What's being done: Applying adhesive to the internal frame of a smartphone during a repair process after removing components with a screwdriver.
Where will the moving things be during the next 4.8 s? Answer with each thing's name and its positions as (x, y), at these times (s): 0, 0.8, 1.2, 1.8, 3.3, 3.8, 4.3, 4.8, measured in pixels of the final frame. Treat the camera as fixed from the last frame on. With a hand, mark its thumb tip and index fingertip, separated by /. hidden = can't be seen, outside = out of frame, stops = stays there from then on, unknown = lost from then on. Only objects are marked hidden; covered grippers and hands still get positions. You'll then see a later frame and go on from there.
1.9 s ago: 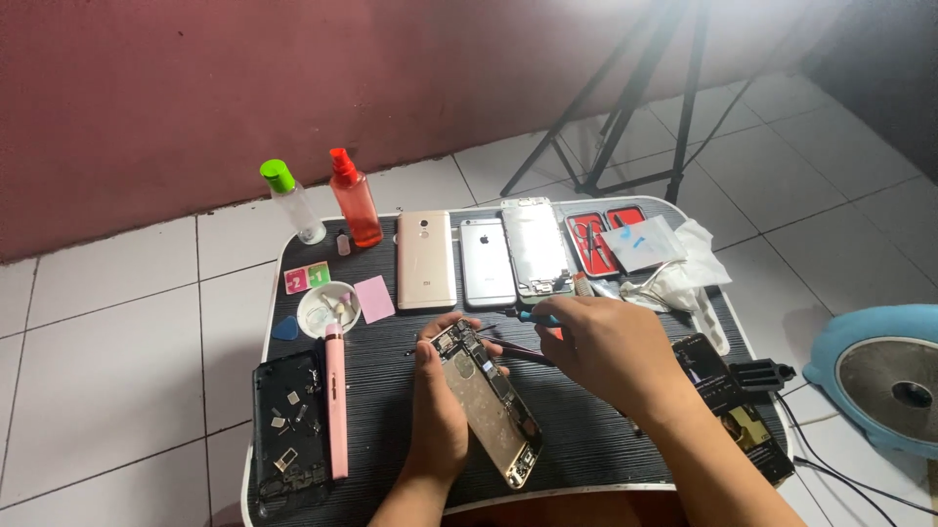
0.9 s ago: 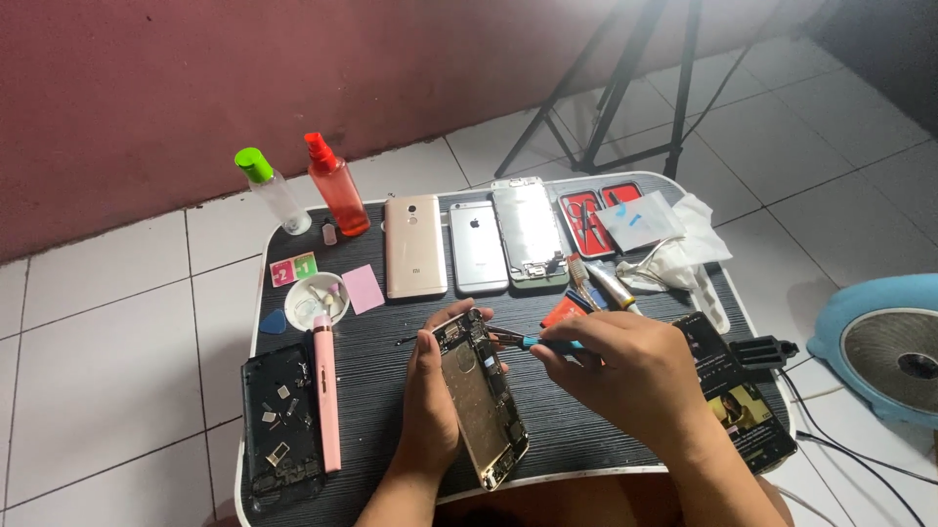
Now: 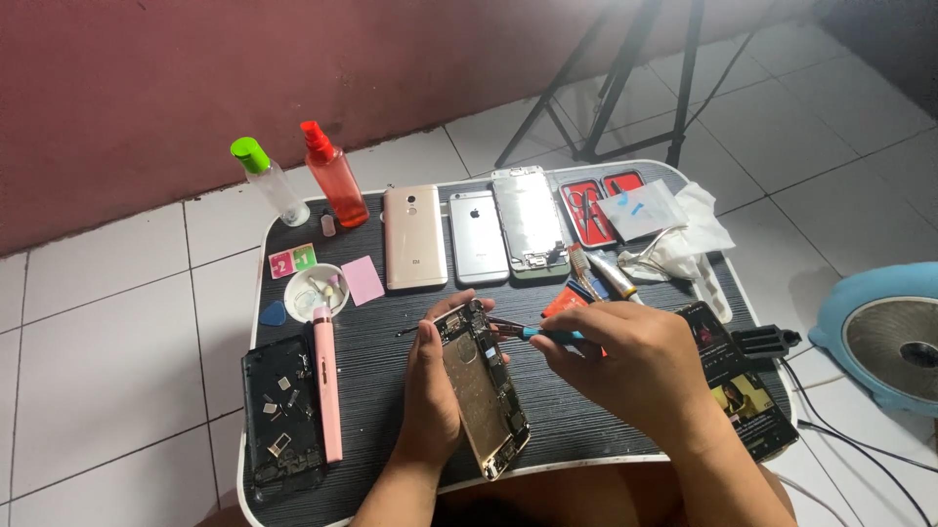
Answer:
blue screwdriver: (545, 335) (543, 337) (529, 334) (546, 331) (552, 341) (563, 331) (567, 335) (547, 341)
left hand: (425, 327)/(471, 298) (428, 327)/(473, 298) (431, 325)/(474, 298) (430, 326)/(474, 299) (432, 332)/(475, 303) (441, 322)/(485, 299) stops
right hand: (535, 341)/(551, 338) (535, 340)/(547, 336) (539, 332)/(546, 309) (546, 348)/(564, 312) (544, 360)/(525, 314) (535, 361)/(531, 308) (529, 359)/(540, 295) (539, 332)/(555, 313)

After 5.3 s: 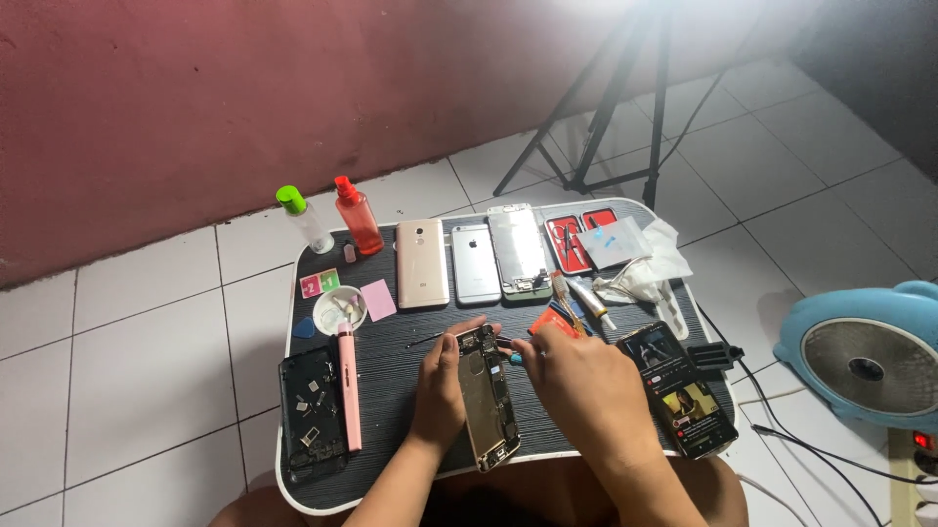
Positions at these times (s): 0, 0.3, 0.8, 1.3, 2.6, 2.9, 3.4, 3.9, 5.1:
opened gold smartphone chassis: (487, 397) (486, 398) (485, 391) (499, 413) (495, 403) (493, 396) (489, 375) stops
blue screwdriver: (516, 359) (520, 358) (564, 339) (555, 355) (541, 343) stops
red phone battery: (551, 322) (551, 322) (551, 322) (551, 322) (551, 313) (545, 328) (522, 435) (520, 431) (527, 437)
yellow adhesive tube: (588, 297) (588, 297) (588, 297) (588, 297) (588, 297) (588, 297) (588, 297) (588, 297) (523, 373)
left hand: (449, 337)/(486, 321) (447, 339)/(487, 324) (430, 356)/(464, 328) (475, 452)/(456, 384) (461, 442)/(455, 391) (458, 438)/(454, 391) (466, 424)/(451, 379) (466, 424)/(448, 381) (533, 437)/(537, 395)
right hand: (520, 346)/(544, 355) (524, 341)/(548, 364) (581, 362)/(580, 345) (561, 379)/(572, 361) (577, 344)/(574, 352) (565, 363)/(561, 340) (537, 471)/(525, 466) (520, 485)/(513, 464) (547, 405)/(540, 410)

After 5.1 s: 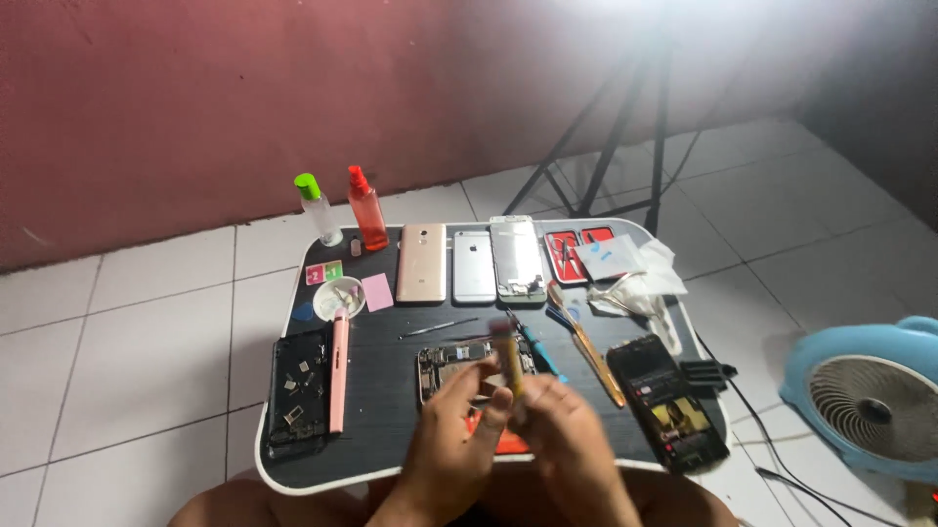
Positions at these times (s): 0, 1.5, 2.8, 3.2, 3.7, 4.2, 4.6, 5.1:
red phone battery: (498, 435) (498, 435) (498, 435) (498, 435) (498, 435) (510, 413) (504, 412) (502, 413)
yellow adhesive tube: (510, 366) (554, 400) (581, 379) (581, 379) (575, 387) (567, 440) (515, 434) (501, 436)
small white tube cap: hidden (498, 409) (437, 324) stops
left hand: (505, 393)/(516, 371) (520, 406)/(504, 415) (446, 326)/(439, 309) (471, 396)/(459, 350) (460, 381)/(451, 352) (500, 447)/(469, 397) (474, 463)/(454, 420) (463, 464)/(456, 433)
right hand: (528, 390)/(522, 396) (553, 379)/(526, 404) (575, 374)/(562, 365) (571, 372)/(561, 362) (565, 383)/(561, 370) (551, 433)/(545, 416) (513, 424)/(500, 417) (506, 433)/(495, 422)

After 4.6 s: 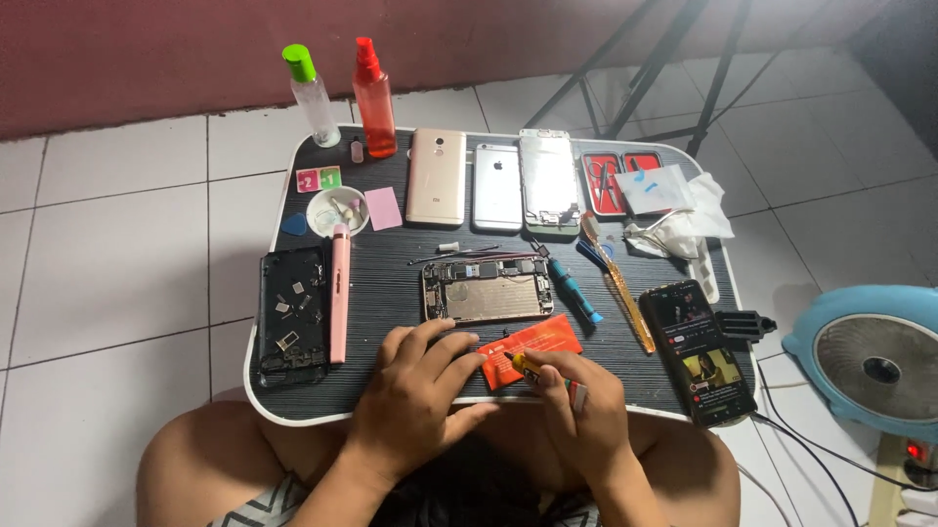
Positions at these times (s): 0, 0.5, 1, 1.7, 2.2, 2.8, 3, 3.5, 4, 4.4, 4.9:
yellow adhesive tube: (548, 379) (532, 380) (531, 380) (529, 381) (519, 383) stops
left hand: (498, 406)/(478, 359) (484, 406)/(480, 373) (479, 404)/(484, 377) stops
right hand: (547, 369)/(528, 359) (537, 378)/(521, 363) (540, 380)/(521, 365) (540, 384)/(521, 366) (528, 387)/(517, 368) stops

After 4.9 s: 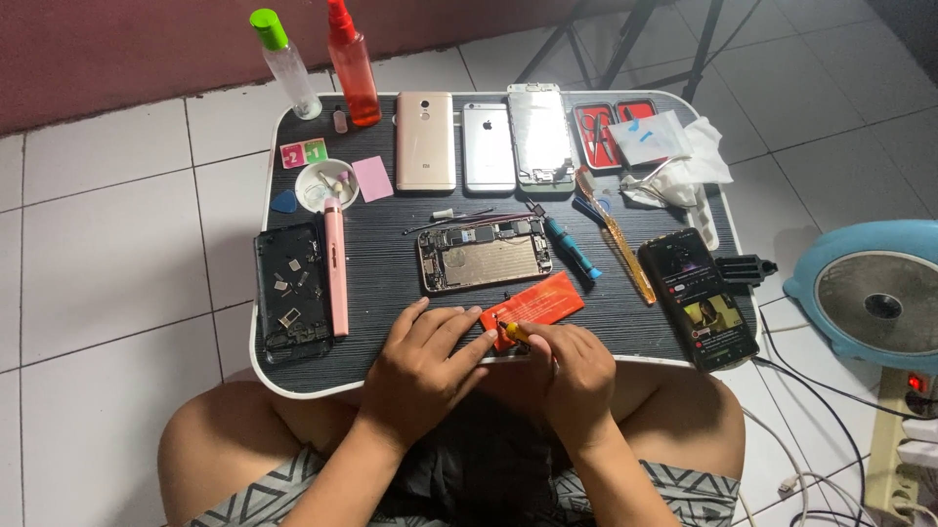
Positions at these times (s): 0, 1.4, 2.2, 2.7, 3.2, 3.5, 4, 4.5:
yellow adhesive tube: (522, 335) (578, 350) (541, 340) (533, 338) (534, 337) (538, 331) (568, 339) (567, 346)
left hand: (484, 363)/(490, 334) (557, 347)/(568, 345) (504, 374)/(476, 303) (500, 365)/(481, 309) (503, 362)/(481, 311) (504, 363)/(480, 310) (502, 356)/(479, 307) (501, 355)/(479, 308)
right hand: (535, 338)/(526, 328) (614, 347)/(584, 389) (551, 338)/(543, 357) (539, 335)/(540, 346) (540, 328)/(540, 342) (547, 323)/(547, 340) (554, 320)/(543, 315) (532, 325)/(528, 318)

